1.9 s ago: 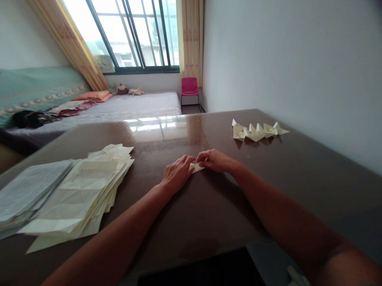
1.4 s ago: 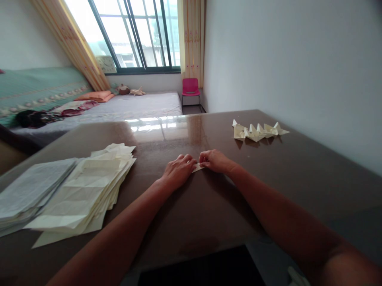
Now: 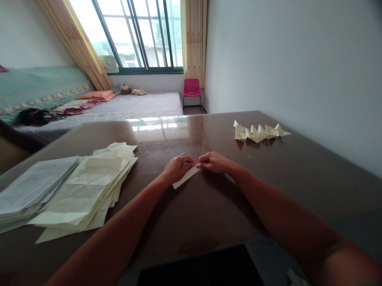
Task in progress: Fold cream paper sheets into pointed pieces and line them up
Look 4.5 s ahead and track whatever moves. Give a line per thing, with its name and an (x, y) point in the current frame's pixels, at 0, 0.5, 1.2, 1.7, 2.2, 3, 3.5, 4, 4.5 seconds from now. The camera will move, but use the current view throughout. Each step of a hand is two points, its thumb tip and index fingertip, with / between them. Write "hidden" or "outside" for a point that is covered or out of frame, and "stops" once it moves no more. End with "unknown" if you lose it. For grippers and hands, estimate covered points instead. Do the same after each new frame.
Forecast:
folded cream paper piece: (187, 176) (199, 165) (195, 169) (193, 166) (196, 164) (195, 163) (192, 166) stops
left hand: (193, 162)/(193, 163) (196, 171)/(199, 171) (193, 179)/(196, 171) (192, 175)/(189, 169) (195, 168)/(190, 170) (195, 163)/(194, 165) (192, 160)/(191, 163) stops
right hand: (200, 166)/(203, 169) (204, 172)/(209, 179) (202, 171)/(200, 171) (204, 159)/(199, 158) (206, 163)/(204, 164) (204, 164)/(199, 164) (206, 162)/(197, 161) (205, 164)/(196, 164) (198, 162)/(199, 160)

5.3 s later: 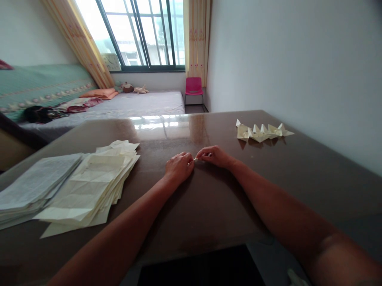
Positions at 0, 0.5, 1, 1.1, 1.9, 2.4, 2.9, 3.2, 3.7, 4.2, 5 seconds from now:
folded cream paper piece: (195, 160) (195, 162) (195, 161) (196, 162) (190, 161) (192, 165) (191, 164) (190, 152) (188, 153) (192, 156) (193, 159)
left hand: (193, 161)/(191, 163) (195, 162)/(192, 165) (196, 162)/(192, 166) (196, 162)/(192, 167) (185, 166)/(187, 170) (186, 169)/(190, 171) (186, 165)/(189, 165) (191, 160)/(186, 156) (193, 160)/(190, 155) (192, 163)/(192, 152) (191, 162)/(191, 165)
right hand: (199, 158)/(197, 159) (199, 161)/(196, 161) (198, 161)/(200, 161) (198, 160)/(201, 161) (204, 156)/(200, 153) (201, 164)/(197, 163) (198, 165)/(195, 163) (196, 158)/(195, 158) (192, 163)/(192, 157) stops

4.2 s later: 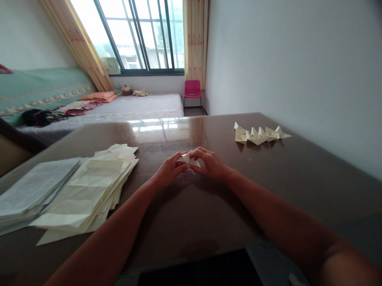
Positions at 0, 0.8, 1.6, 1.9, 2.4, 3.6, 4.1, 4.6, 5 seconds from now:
folded cream paper piece: (190, 160) (191, 163) (193, 169) (193, 166) (192, 162) (189, 168) (190, 168) (189, 172) (189, 168)
left hand: (190, 166)/(190, 156) (190, 165)/(189, 169) (191, 168)/(193, 168) (192, 165)/(192, 168) (191, 164)/(190, 169) (181, 171)/(186, 169) unknown
right hand: (191, 167)/(191, 161) (190, 169)/(195, 162) (191, 170)/(194, 166) (192, 168)/(194, 163) (194, 165)/(195, 160) (200, 167)/(195, 167) (201, 168)/(196, 169) (193, 170)/(185, 165) (198, 173)/(191, 173)

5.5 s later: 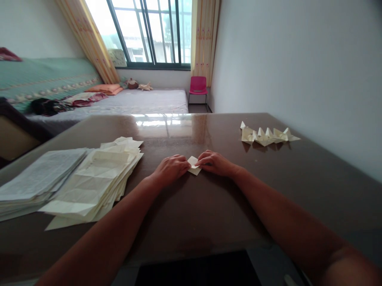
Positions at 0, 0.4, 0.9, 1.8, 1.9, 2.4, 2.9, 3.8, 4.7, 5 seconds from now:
folded cream paper piece: (193, 165) (193, 165) (193, 166) (194, 165) (194, 165) (193, 167) (192, 152) (195, 163) stops
left hand: (189, 168)/(190, 170) (187, 163)/(187, 164) (188, 162)/(188, 158) (184, 170)/(186, 170) (184, 170)/(185, 171) (189, 165)/(185, 165) (189, 157)/(186, 157) (189, 167)/(191, 170) (192, 165)/(195, 162) (191, 171)/(194, 168)
right hand: (200, 168)/(195, 168) (197, 160)/(196, 162) (196, 160)/(197, 159) (206, 171)/(198, 165) (206, 171)/(198, 166) (195, 166)/(197, 162) (194, 159)/(197, 152) (203, 168)/(202, 169) (200, 163)/(198, 161) (202, 168)/(197, 164)

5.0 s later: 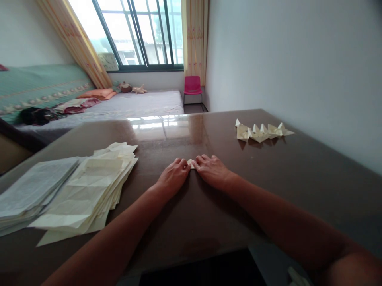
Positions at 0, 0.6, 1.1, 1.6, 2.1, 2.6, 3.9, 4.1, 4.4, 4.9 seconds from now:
folded cream paper piece: (192, 164) (191, 165) (188, 166) (192, 171) (193, 174) (191, 160) stops
left hand: (188, 173)/(191, 170) (180, 175)/(181, 175) (181, 173)/(181, 175) (184, 171)/(184, 164) (185, 169)/(185, 167) (189, 167)/(190, 162) (190, 161)/(194, 156) stops
right hand: (199, 169)/(194, 165) (204, 176)/(203, 179) (195, 173)/(191, 168) (196, 167)/(194, 156) (203, 170)/(197, 167) (197, 163)/(200, 166) (193, 157)/(192, 158) stops

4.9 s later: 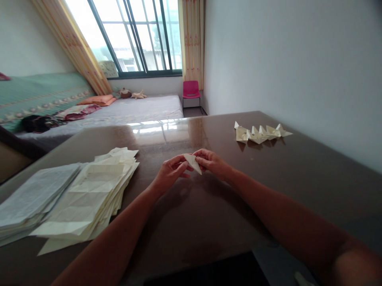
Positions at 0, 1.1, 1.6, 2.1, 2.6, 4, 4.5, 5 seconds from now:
folded cream paper piece: (193, 163) (193, 170) (192, 176) (193, 174) (191, 174) stops
left hand: (190, 163)/(193, 159) (189, 171)/(189, 167) (187, 176)/(188, 174) (190, 178)/(191, 181) (189, 185)/(194, 184) (190, 174)/(187, 180) (189, 165)/(185, 174) (189, 163)/(187, 172)
right hand: (194, 159)/(193, 159) (192, 174)/(187, 164) (198, 175)/(196, 172) (198, 178)/(197, 178) (199, 184)/(194, 182) (193, 173)/(197, 174) (190, 171)/(198, 176) (190, 166)/(196, 174)

